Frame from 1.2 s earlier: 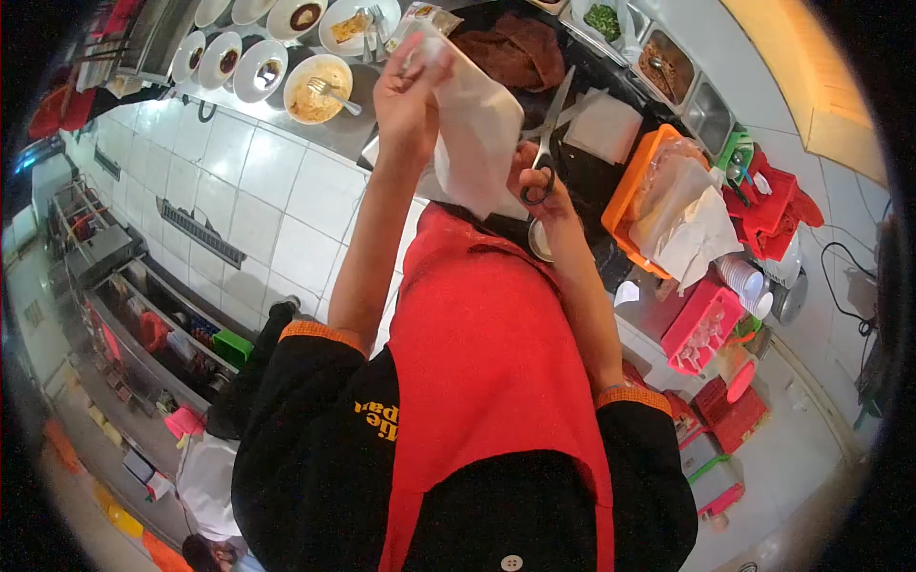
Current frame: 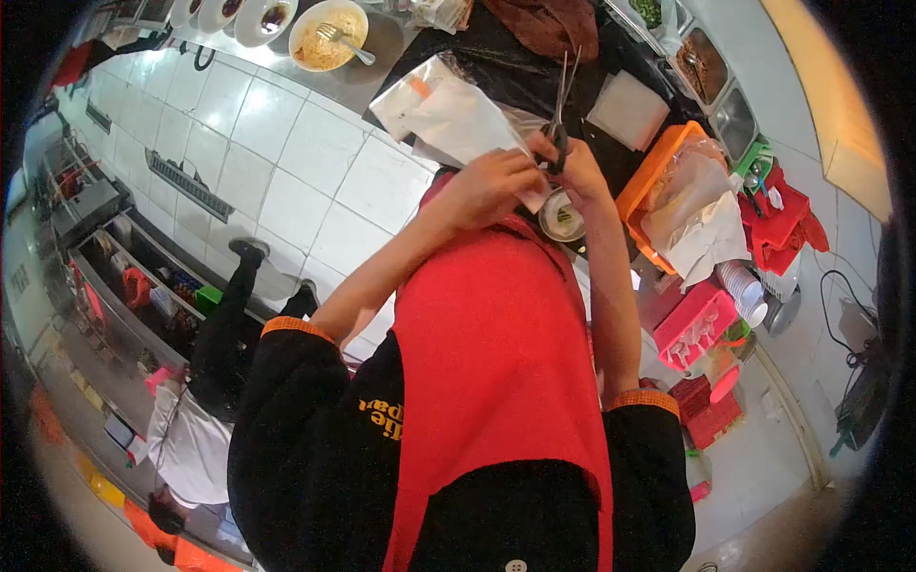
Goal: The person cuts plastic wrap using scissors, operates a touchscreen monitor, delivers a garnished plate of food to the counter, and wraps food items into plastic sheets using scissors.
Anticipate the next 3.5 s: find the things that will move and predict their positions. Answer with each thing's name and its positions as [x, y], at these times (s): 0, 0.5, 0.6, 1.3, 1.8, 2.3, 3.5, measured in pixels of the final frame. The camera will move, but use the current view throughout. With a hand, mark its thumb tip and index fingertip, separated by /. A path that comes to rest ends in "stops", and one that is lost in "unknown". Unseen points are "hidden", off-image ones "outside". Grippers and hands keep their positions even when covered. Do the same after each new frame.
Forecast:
black-handled scissors: [558, 117] [557, 126] [557, 120] [564, 112] [603, 119] [477, 78] [551, 72]
translucent plastic sheet: [479, 132] [473, 139] [474, 138] [486, 140] [494, 140] [507, 138] [471, 106]
left hand: [520, 191]/[534, 181] [514, 186]/[526, 176] [517, 186]/[527, 178] [434, 105]/[420, 88] [441, 100]/[431, 84] [479, 107]/[480, 88] [490, 79]/[488, 62]
right hand: [545, 137]/[540, 142] [519, 149]/[537, 147] [523, 145]/[547, 141] [545, 139]/[566, 136] [570, 137]/[593, 135] [504, 103]/[509, 80] [518, 101]/[530, 91]

